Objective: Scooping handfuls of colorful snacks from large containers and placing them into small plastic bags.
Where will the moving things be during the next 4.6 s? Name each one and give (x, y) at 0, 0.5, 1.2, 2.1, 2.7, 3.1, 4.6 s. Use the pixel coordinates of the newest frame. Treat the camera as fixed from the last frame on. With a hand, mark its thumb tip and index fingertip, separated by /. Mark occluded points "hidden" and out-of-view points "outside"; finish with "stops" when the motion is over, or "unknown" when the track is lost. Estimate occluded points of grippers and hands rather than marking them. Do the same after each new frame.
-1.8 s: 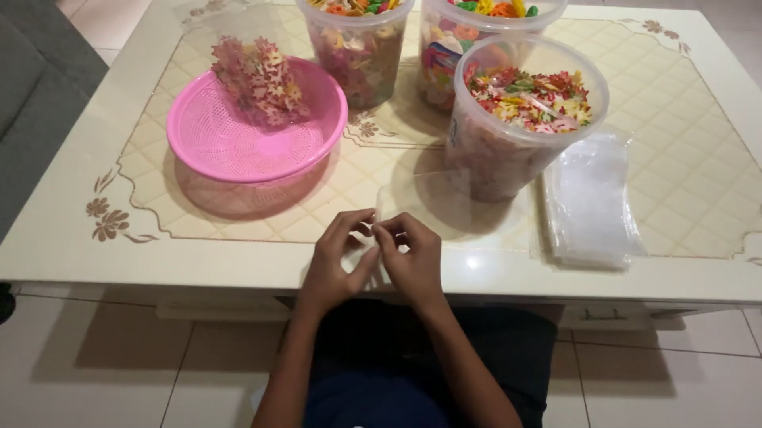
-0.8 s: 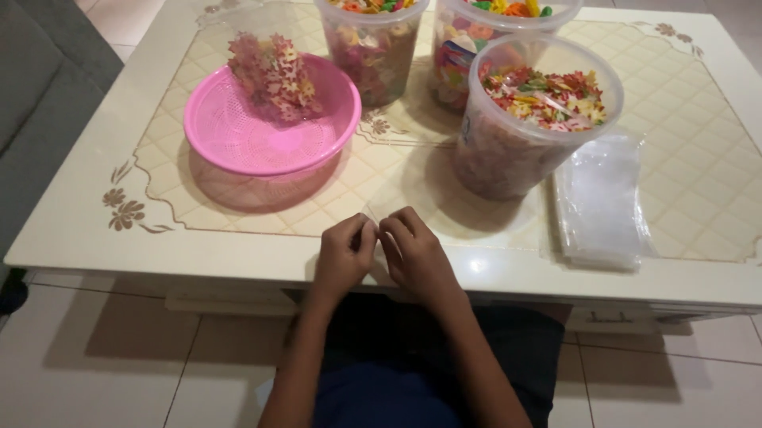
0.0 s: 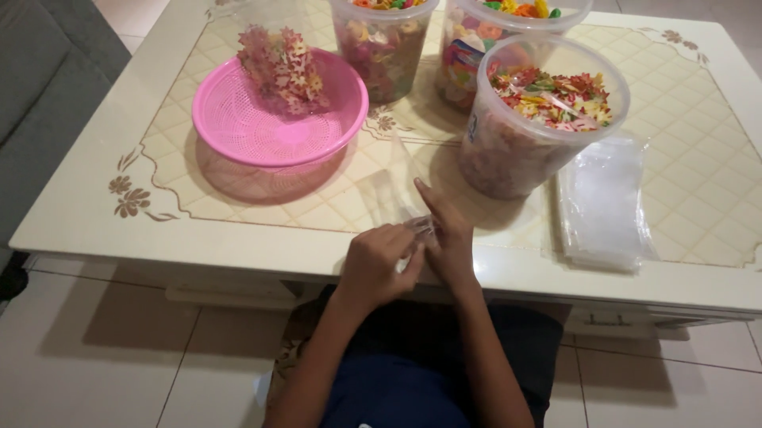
small clear plastic bag: (402, 190) (410, 218) (404, 189) (399, 168) (404, 179) (402, 186) (409, 184)
clear plastic spoon: (555, 102) (555, 102) (555, 102) (555, 102) (550, 91) (545, 78) (452, 192)
left hand: (421, 248)/(406, 256) (364, 147)/(374, 163) (413, 174)/(384, 172) (419, 176)/(415, 172) (427, 183)/(413, 176) (423, 182)/(417, 176) (412, 169)/(429, 172)
right hand: (421, 224)/(415, 183) (437, 244)/(426, 196) (433, 213)/(429, 188) (574, 97)/(564, 125) (578, 93)/(558, 78) (583, 73)/(549, 68) (474, 195)/(465, 190)

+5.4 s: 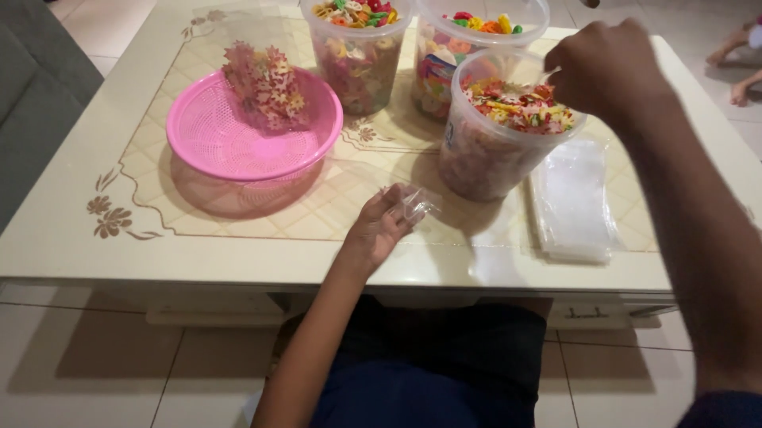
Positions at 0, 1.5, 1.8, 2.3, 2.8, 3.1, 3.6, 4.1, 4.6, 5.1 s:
small clear plastic bag: (393, 196) (386, 194) (386, 192) (384, 193) (382, 193) (384, 195) (387, 198) (384, 187) stops
clear plastic spoon: (533, 86) (506, 90) (502, 88) (516, 84) (507, 95) (510, 97) (514, 94) (527, 129) (440, 197) (493, 157)
left hand: (395, 188)/(403, 186) (395, 186)/(403, 186) (395, 186)/(403, 186) (393, 187)/(403, 187) (391, 187)/(400, 187) (393, 188)/(403, 187) (392, 189)/(405, 188) (379, 185)/(398, 174) (366, 187)/(390, 166) (374, 187)/(388, 175)
right hand: (567, 79)/(547, 75) (527, 84)/(511, 83) (526, 91)/(512, 85) (557, 72)/(541, 84) (534, 93)/(514, 97) (531, 94)/(512, 92) (543, 90)/(525, 83) (564, 136)/(551, 117) (478, 205)/(467, 194) (553, 162)/(527, 138)

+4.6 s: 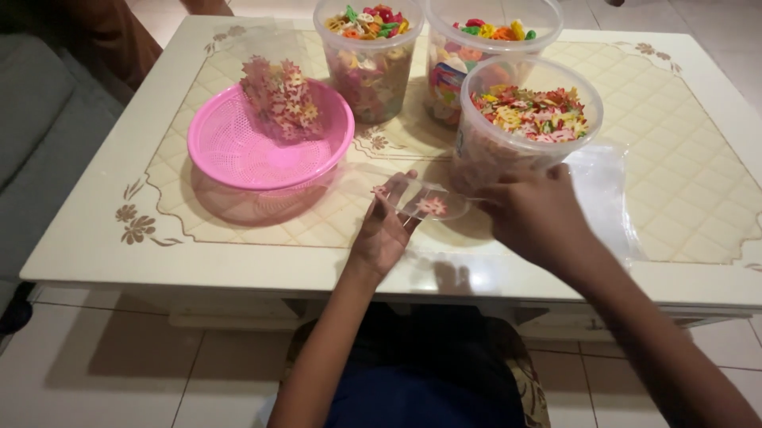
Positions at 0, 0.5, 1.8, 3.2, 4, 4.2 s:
clear plastic spoon: (448, 204) (499, 164) (542, 105) (526, 104) (531, 104) (535, 101)
right hand: (485, 212)/(475, 201) (560, 169)/(533, 144) (565, 102)/(559, 96) (562, 96)/(542, 97) (557, 102)/(543, 100) (560, 99)/(550, 95)

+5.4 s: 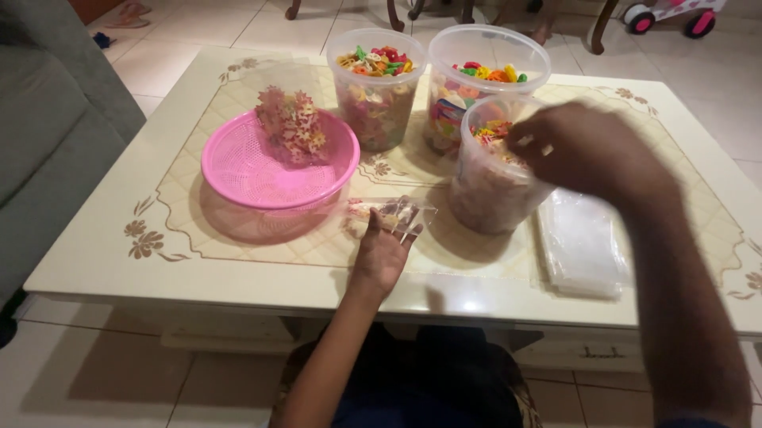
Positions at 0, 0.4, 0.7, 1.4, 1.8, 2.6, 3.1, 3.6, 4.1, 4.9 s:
clear plastic spoon: (502, 149) (513, 135) (514, 135) (530, 134) (490, 189) (532, 127) (526, 138) (530, 133) (489, 194) (534, 142)
left hand: (371, 212)/(398, 198) (374, 210)/(394, 205) (376, 210)/(397, 202) (375, 207)/(396, 204) (370, 207)/(397, 197) (383, 212)/(399, 203) (385, 212)/(403, 203) (387, 212)/(400, 205) (380, 212)/(388, 212) (377, 213)/(392, 207)
right hand: (529, 154)/(504, 148) (536, 138)/(521, 135) (521, 139)/(522, 139) (555, 132)/(549, 130) (526, 185)/(515, 181) (577, 117)/(573, 114) (551, 135)/(534, 138) (547, 128)/(543, 124) (528, 190)/(520, 184) (568, 140)/(554, 130)

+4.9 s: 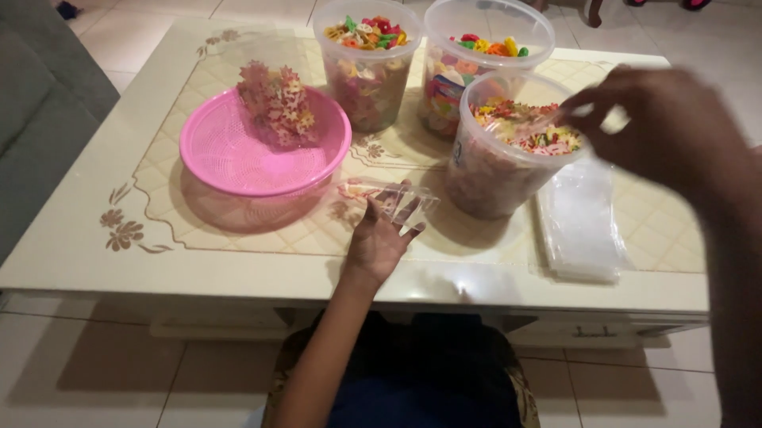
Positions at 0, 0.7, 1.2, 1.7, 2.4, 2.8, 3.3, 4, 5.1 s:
clear plastic spoon: (536, 125) (525, 122) (521, 126) (528, 114) (453, 202) (457, 185) (538, 113) (530, 115) (436, 190)
right hand: (573, 122)/(558, 112) (543, 121)/(543, 116) (533, 130)/(528, 122) (555, 116)/(544, 112) (483, 205)/(481, 198) (512, 191)/(503, 180) (551, 109)/(562, 114) (556, 113)/(556, 111) (464, 193)/(470, 182)

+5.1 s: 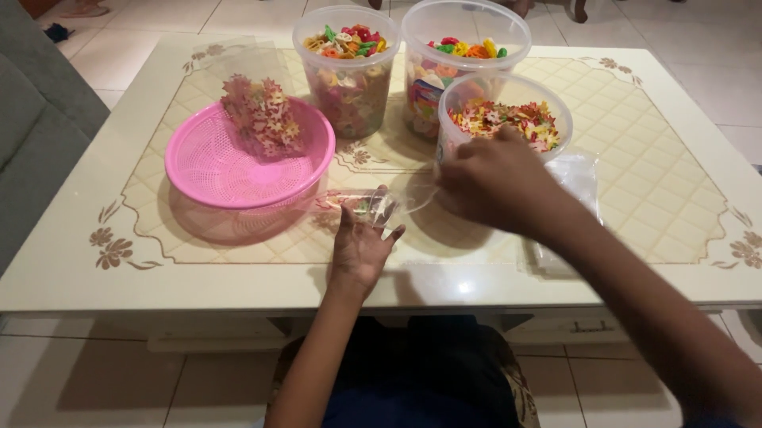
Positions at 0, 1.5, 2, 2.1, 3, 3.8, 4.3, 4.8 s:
small clear plastic bag: (360, 206) (366, 205) (365, 204) (365, 205) (363, 204) (375, 210) (428, 199) (393, 174)
clear plastic spoon: (417, 197) (515, 124) (510, 116) (514, 112) (429, 189) hidden hidden hidden
portion of flower-shaped snacks: (346, 203) (351, 201) (350, 200) (349, 201) (348, 200) (366, 198) (432, 212) (392, 210)
left hand: (342, 203)/(370, 191) (349, 205)/(371, 189) (348, 202)/(376, 192) (347, 203)/(376, 192) (346, 203)/(373, 195) (361, 200)/(401, 200) (409, 213)/(401, 192) (381, 181)/(395, 171)
right hand: (444, 199)/(450, 187) (526, 126)/(523, 120) (526, 113)/(527, 106) (533, 113)/(533, 105) (478, 187)/(468, 176) (414, 220)/(403, 211) (440, 165)/(459, 122) (396, 198)/(386, 189)

